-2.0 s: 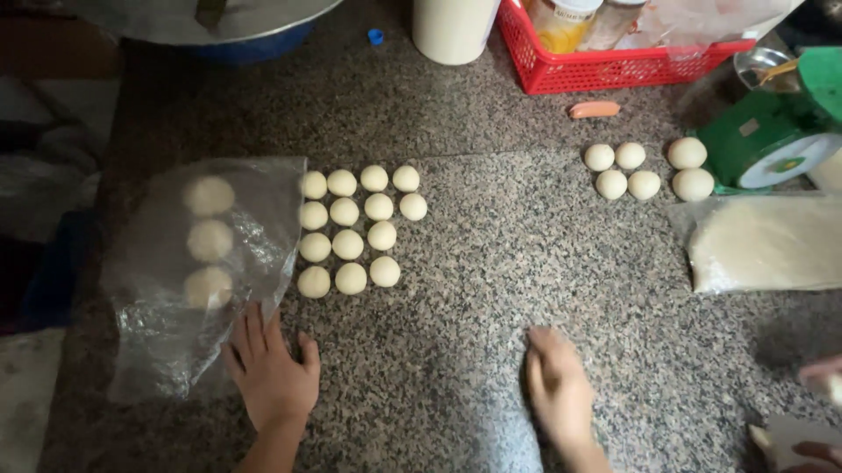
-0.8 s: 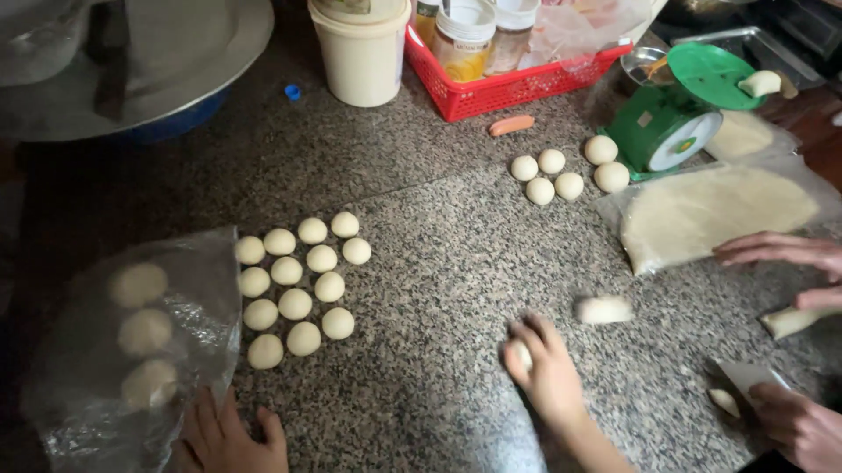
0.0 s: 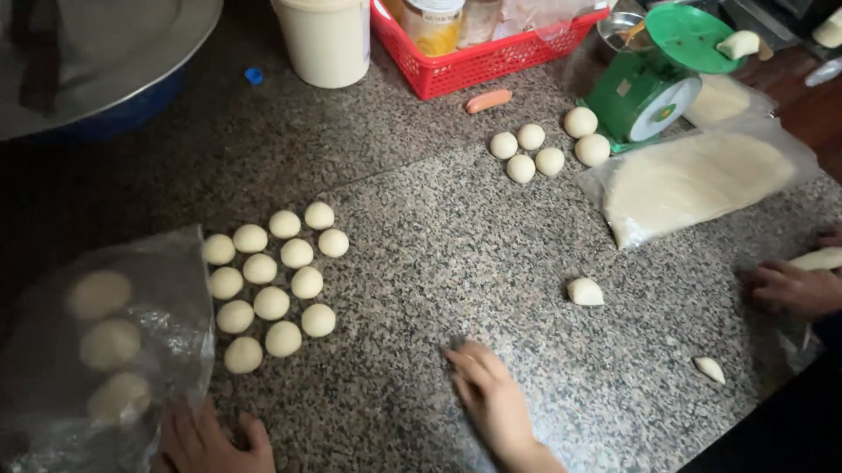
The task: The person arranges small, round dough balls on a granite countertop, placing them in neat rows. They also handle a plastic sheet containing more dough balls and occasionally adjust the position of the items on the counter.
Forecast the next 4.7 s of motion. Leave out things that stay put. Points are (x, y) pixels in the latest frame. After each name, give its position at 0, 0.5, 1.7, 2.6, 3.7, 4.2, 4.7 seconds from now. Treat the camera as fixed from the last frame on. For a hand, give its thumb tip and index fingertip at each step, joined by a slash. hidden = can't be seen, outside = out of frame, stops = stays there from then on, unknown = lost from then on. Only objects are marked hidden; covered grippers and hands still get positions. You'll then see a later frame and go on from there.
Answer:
small dough ball: hidden hidden (392, 290) (352, 273) stops
right hand: (454, 376)/(445, 354) (475, 376)/(471, 371) (381, 319)/(404, 274) (557, 269)/(564, 254) (490, 304)/(481, 291) (445, 316)/(441, 300) (435, 328)/(428, 316)

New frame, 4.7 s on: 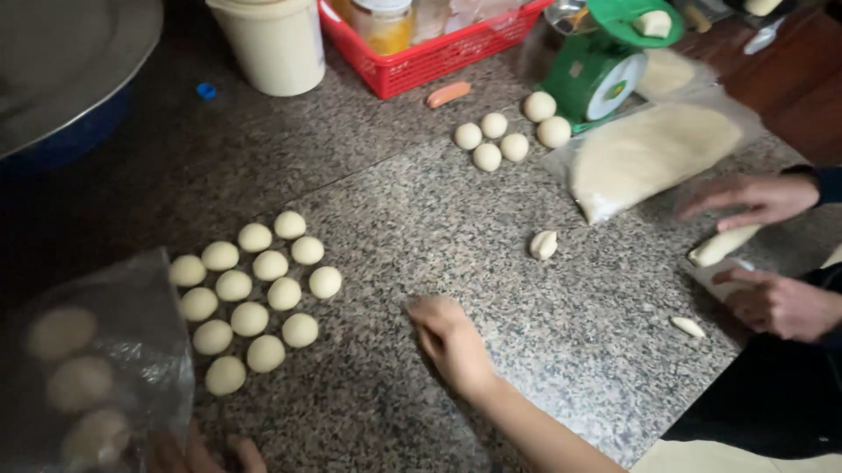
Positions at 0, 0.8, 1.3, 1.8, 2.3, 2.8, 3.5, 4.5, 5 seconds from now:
right hand: (416, 324)/(408, 312) (412, 291)/(411, 266) (400, 315)/(390, 295) (353, 332)/(368, 285) (526, 256)/(556, 232) (492, 371)/(480, 347) (467, 287)/(477, 254) (425, 286)/(418, 267) (409, 282)/(410, 258)

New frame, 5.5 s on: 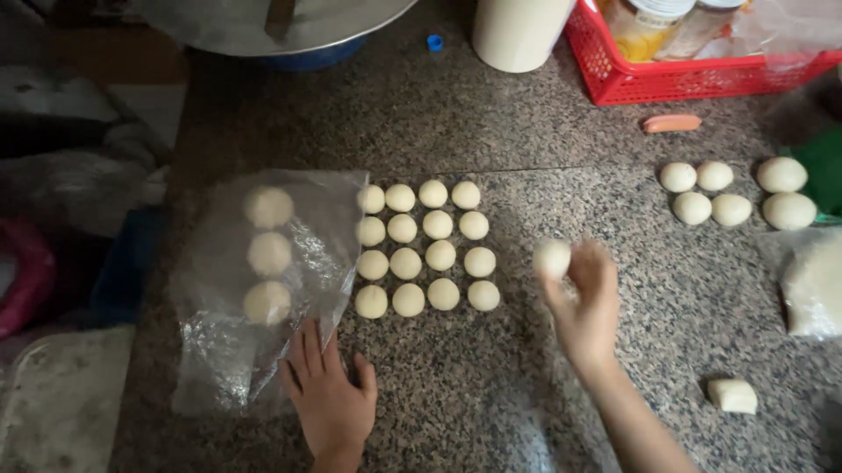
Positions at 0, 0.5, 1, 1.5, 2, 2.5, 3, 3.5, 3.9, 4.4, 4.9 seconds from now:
small dough ball: (553, 258) (499, 194) stops
clear plastic sheet: (263, 282) (263, 282) (271, 284) (111, 261) (104, 368) (99, 366) (92, 375) (101, 371) (98, 367) (95, 369) (86, 375)
large dough ball: (267, 302) (267, 302) (267, 302) (267, 302) (267, 302) (270, 299) (299, 290) (327, 296) stops
large dough ball: (268, 254) (268, 254) (268, 254) (268, 254) (268, 254) (268, 254) (268, 254) (268, 254) (275, 252) (320, 251) (320, 251)
left hand: (359, 356)/(326, 324) (362, 351)/(331, 320) (361, 340)/(325, 309) (109, 371)/(71, 360) (219, 410)/(173, 388) (229, 412)/(183, 388) (228, 423)/(180, 397) (232, 420)/(184, 395) (229, 419)/(182, 393) (229, 421)/(183, 395) (228, 424)/(180, 401)
right hand: (540, 278)/(579, 244) (518, 254)/(549, 226) (533, 414)/(546, 380) (536, 413)/(543, 391) (537, 416)/(554, 388) (279, 332)/(273, 281) (302, 305)/(297, 268) (279, 278)/(278, 232) (288, 270)/(280, 244) (303, 242)/(313, 201) (286, 229)/(274, 201)

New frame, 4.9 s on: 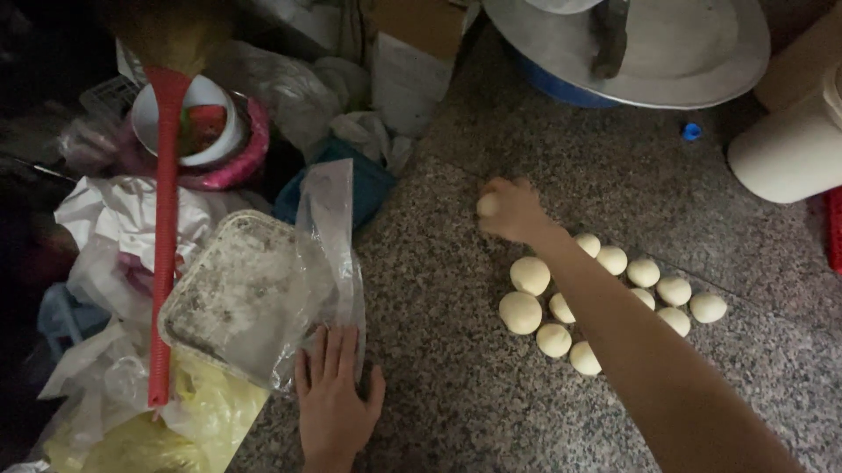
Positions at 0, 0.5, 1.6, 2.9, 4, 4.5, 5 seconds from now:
clear plastic sheet: (324, 272) (321, 272) (324, 274) (433, 182) (570, 316) (558, 297) (558, 297)
large dough ball: (491, 206) (532, 229) (539, 227) stops
left hand: (379, 368)/(353, 326) (378, 367)/(353, 327) (377, 368)/(351, 327) (494, 298)/(471, 254) (602, 408)/(654, 376) (509, 367)/(503, 319) (481, 331)/(442, 296)
right hand: (484, 228)/(482, 198) (518, 243)/(524, 209) (520, 295)/(538, 269) outside outside outside outside

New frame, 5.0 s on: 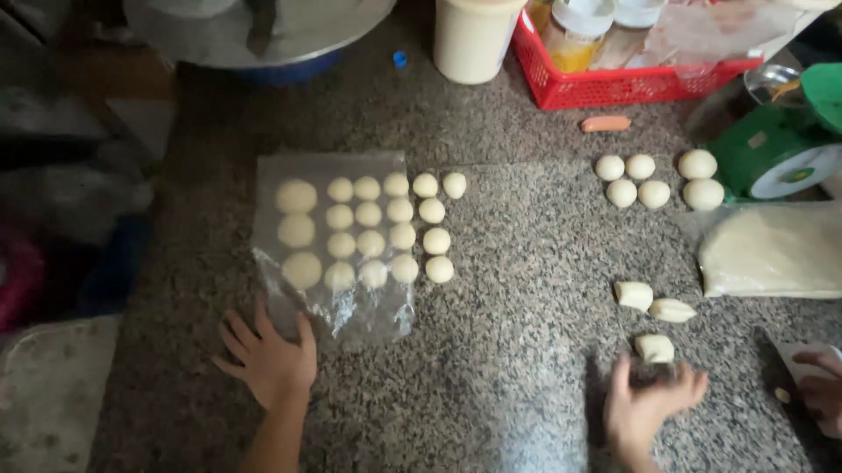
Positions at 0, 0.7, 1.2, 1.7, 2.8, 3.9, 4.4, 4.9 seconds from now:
small dough ball: (654, 348) (596, 370) (569, 336) hidden hidden (458, 214) stops
small dough ball: (634, 294) (634, 294) (634, 294) (634, 294) (634, 294) (634, 294) (606, 347) (579, 399)
left hand: (302, 313)/(257, 304) (305, 316)/(259, 307) (303, 318)/(254, 306) (301, 319)/(255, 313) (302, 329)/(252, 320) (301, 332)/(253, 324) (296, 327)/(253, 305) (291, 318)/(253, 305)
right hand: (619, 360)/(689, 368) (580, 359)/(586, 329) (551, 328)/(560, 298) (542, 295)/(544, 283) (482, 340)/(480, 322) (453, 235)/(466, 212) (622, 297)/(614, 283) (572, 392)/(584, 365)

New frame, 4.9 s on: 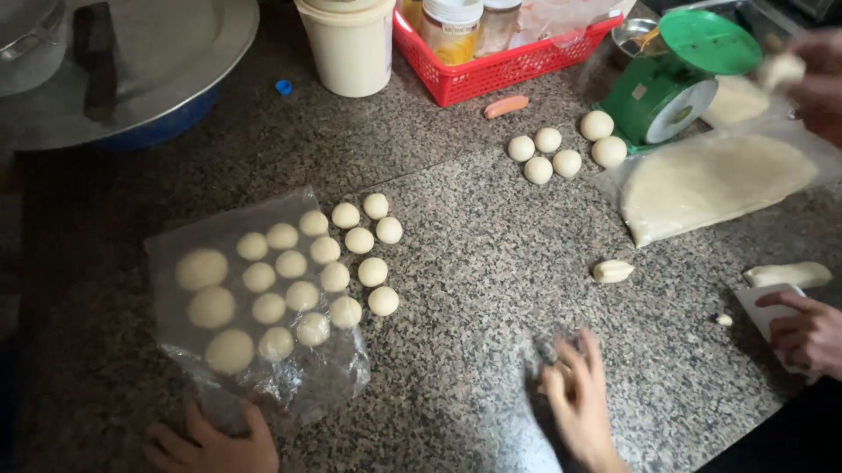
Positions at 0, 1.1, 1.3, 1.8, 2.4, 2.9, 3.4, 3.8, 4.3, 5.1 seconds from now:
small dough ball: (558, 378) hidden hidden (499, 366) (497, 307) (456, 310) (402, 259) stops
tapered dough piece: (612, 271) (612, 271) (612, 271) (612, 271) (612, 271) (612, 271) (612, 271) (596, 326) (577, 394) hidden
left hand: (237, 400)/(188, 401) (249, 399)/(194, 412) (249, 406)/(187, 404) (243, 400)/(186, 410) (248, 405)/(189, 410) stops
right hand: (549, 375)/(553, 345) (482, 317)/(484, 286) (497, 404)/(487, 385) (485, 380)/(487, 381) (480, 301)/(491, 277) (449, 332)/(474, 278) (437, 323)/(452, 285) (590, 243)/(618, 235) (567, 386)/(568, 353) (484, 371)/(474, 356)

